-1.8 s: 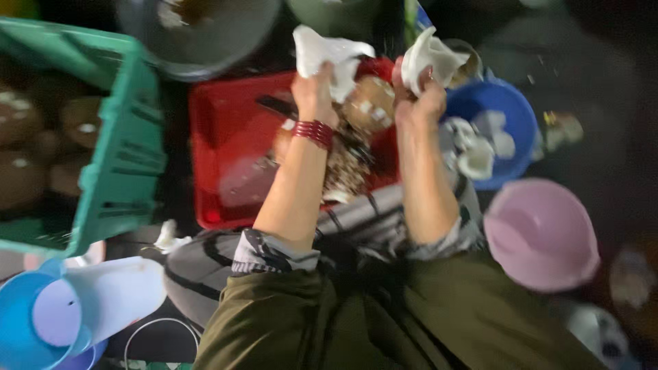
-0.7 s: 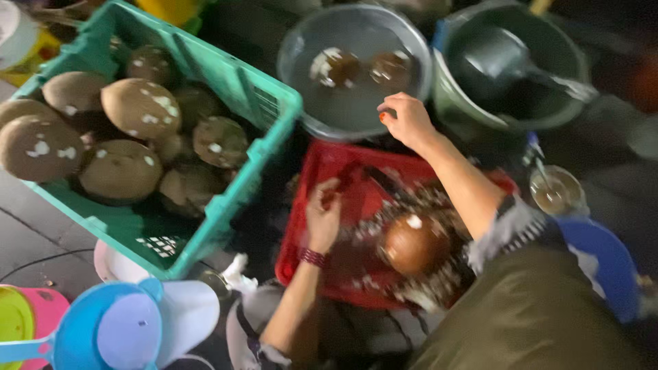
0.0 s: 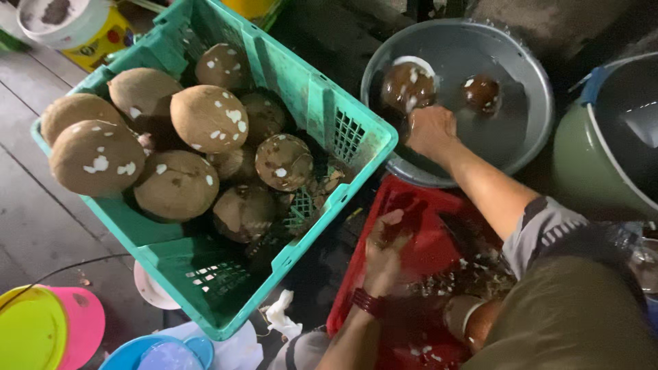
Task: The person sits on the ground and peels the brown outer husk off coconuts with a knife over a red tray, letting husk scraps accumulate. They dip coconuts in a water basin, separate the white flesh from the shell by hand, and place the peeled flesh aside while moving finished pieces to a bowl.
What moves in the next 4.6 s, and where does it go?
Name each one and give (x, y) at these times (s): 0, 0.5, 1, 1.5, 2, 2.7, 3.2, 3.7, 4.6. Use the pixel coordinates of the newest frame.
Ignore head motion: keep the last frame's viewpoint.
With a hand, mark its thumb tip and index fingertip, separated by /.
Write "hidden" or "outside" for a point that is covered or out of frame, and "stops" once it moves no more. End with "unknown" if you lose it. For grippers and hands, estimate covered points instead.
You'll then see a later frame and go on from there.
wet brown coconut with a white crack: (407, 84) (416, 95) (456, 121) (496, 117) (490, 142) (439, 231) (400, 269) (431, 341) outside
smooth dark brown coconut: (485, 324) (485, 324) (485, 324) (485, 324) (485, 324) (485, 324) (509, 335) (382, 311) (394, 312)
left hand: (408, 236)/(400, 215) (399, 225)/(393, 204) (414, 199)/(399, 178) (514, 141)/(455, 76) (490, 159)/(439, 112) (396, 231)/(419, 206) (374, 270)/(378, 245) (408, 334)/(356, 261) (509, 369)/(508, 302)
right hand: (405, 135)/(411, 110) (397, 111)/(418, 70) (509, 94)/(465, 99) (543, 109)/(523, 68) (532, 113)/(517, 106) (519, 249)/(489, 212) (493, 366)/(528, 306) (387, 333)/(387, 289) (503, 330)/(527, 291)

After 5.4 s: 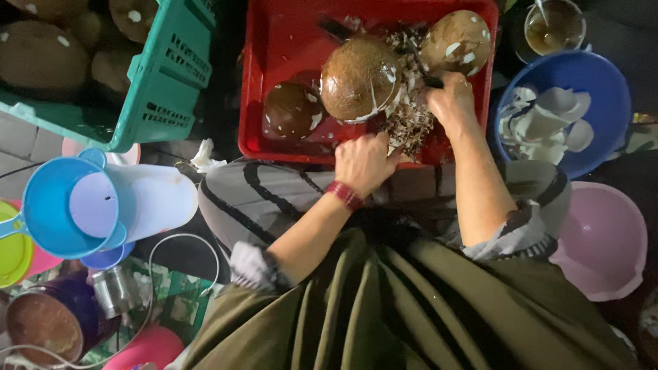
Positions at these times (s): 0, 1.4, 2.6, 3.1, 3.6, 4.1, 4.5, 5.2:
black-handled metal peeling knife: (424, 68) (441, 61) (395, 17) (381, 33) (390, 31) (410, 32) (383, 28) (352, 30)
elongated coconut flesh piece: hidden hidden (366, 61) (364, 59) (364, 59) (370, 51) (378, 67) (367, 77)
left hand: (399, 156)/(379, 151) (394, 142)/(399, 134) (360, 67)/(358, 51) (363, 66)/(358, 52) (364, 64)/(343, 42) (379, 65)/(357, 45) (388, 81)/(368, 53) (381, 89)/(367, 66)
right hand: (425, 84)/(429, 76) (437, 77)/(445, 55) (384, 43)/(374, 41) (380, 60)/(379, 52) (399, 51)/(394, 51) (415, 60)/(406, 57) (394, 47)/(394, 44) (372, 49)/(374, 45)

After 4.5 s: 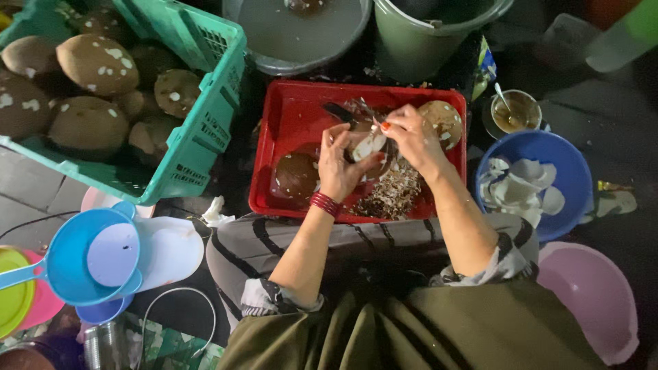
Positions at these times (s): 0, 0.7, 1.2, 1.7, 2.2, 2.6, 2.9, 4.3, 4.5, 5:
black-handled metal peeling knife: (372, 115) (347, 115) (415, 125) (418, 116) (470, 116) (565, 157) (517, 135) (368, 113) (367, 115) (348, 133)
elongated coconut flesh piece: (368, 145) (359, 152) (333, 74) (384, 94) (439, 116) (536, 167) hidden hidden hidden hidden
small coconut flesh piece: hidden hidden hidden hidden hidden hidden hidden (362, 127) (364, 136) (354, 145)
left hand: (377, 155)/(360, 133) (372, 161)/(359, 143) (328, 87)/(330, 73) (291, 57)/(284, 53) (427, 122)/(428, 100) (396, 170)/(391, 153) (389, 161)/(385, 146) (360, 142)/(355, 135) (364, 146)/(356, 136) (364, 150)/(348, 132)
right hand: (381, 129)/(381, 126) (363, 130)/(365, 127) (423, 137)/(420, 132) (426, 129)/(423, 136) (463, 117)/(471, 103) (545, 161)/(553, 153) (499, 147)/(505, 140) (381, 125)/(377, 117) (378, 132)/(377, 126) (370, 138)/(367, 127)

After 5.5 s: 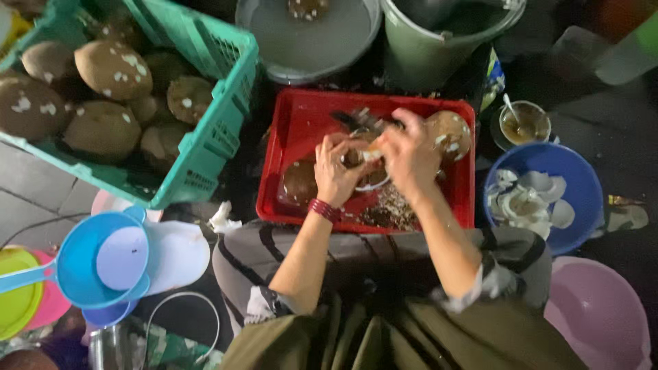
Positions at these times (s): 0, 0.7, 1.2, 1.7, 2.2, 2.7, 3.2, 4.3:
black-handled metal peeling knife: (368, 122) (352, 137) (363, 126) (372, 120) (353, 123) (375, 118) (360, 125) (436, 141)
small coconut flesh piece: (370, 153) (358, 154) (373, 150) (377, 144) (378, 142) (379, 139) (366, 147) (296, 43)
left hand: (373, 163)/(360, 145) (373, 157)/(359, 150) (380, 159)/(365, 142) (379, 159)/(364, 143) (376, 155)/(365, 140) (379, 156)/(365, 142) (377, 150)/(361, 134) (303, 35)/(300, 36)
right hand: (378, 142)/(380, 131) (371, 148)/(370, 135) (384, 140)/(383, 128) (377, 135)/(379, 131) (376, 133)/(376, 123) (381, 125)/(386, 124) (383, 128)/(391, 120) (440, 148)/(436, 152)

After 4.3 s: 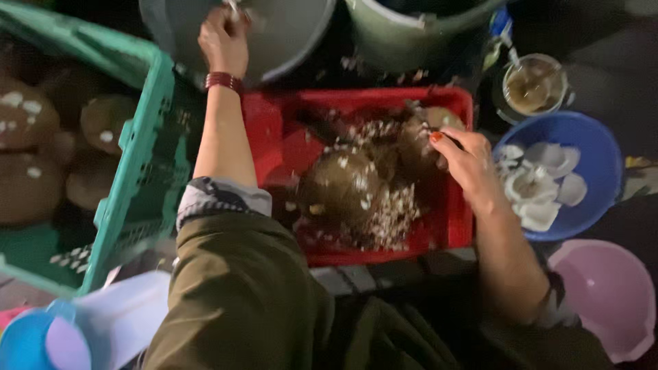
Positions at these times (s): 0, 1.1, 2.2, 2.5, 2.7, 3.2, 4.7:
black-handled metal peeling knife: (428, 127) (413, 151) (419, 146) (393, 132) (372, 123) (405, 117) (344, 141)
triangular coconut flesh piece: hidden hidden (383, 190) (356, 164) (361, 154) (364, 153) (333, 154)
left hand: outside (380, 170)/(379, 169) (380, 204)/(370, 192) (361, 184)/(349, 148) (344, 171)/(338, 153) (356, 155)/(350, 143) (357, 173)/(338, 145)
right hand: (434, 137)/(428, 139) (421, 155)/(424, 148) (428, 154)/(432, 147) (401, 145)/(399, 139) (393, 147)/(384, 135) (418, 148)/(406, 135) (358, 155)/(356, 140)

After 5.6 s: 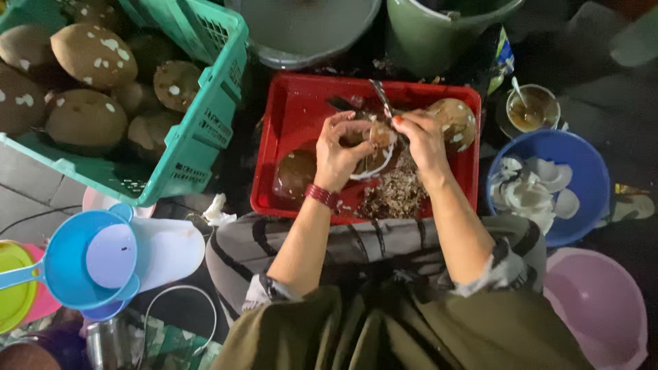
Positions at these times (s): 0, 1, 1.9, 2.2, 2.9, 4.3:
left hand: (372, 148)/(366, 126) (379, 151)/(362, 123) (374, 154)/(370, 119) (369, 148)/(351, 126) (376, 145)/(364, 130) (389, 148)/(368, 126)

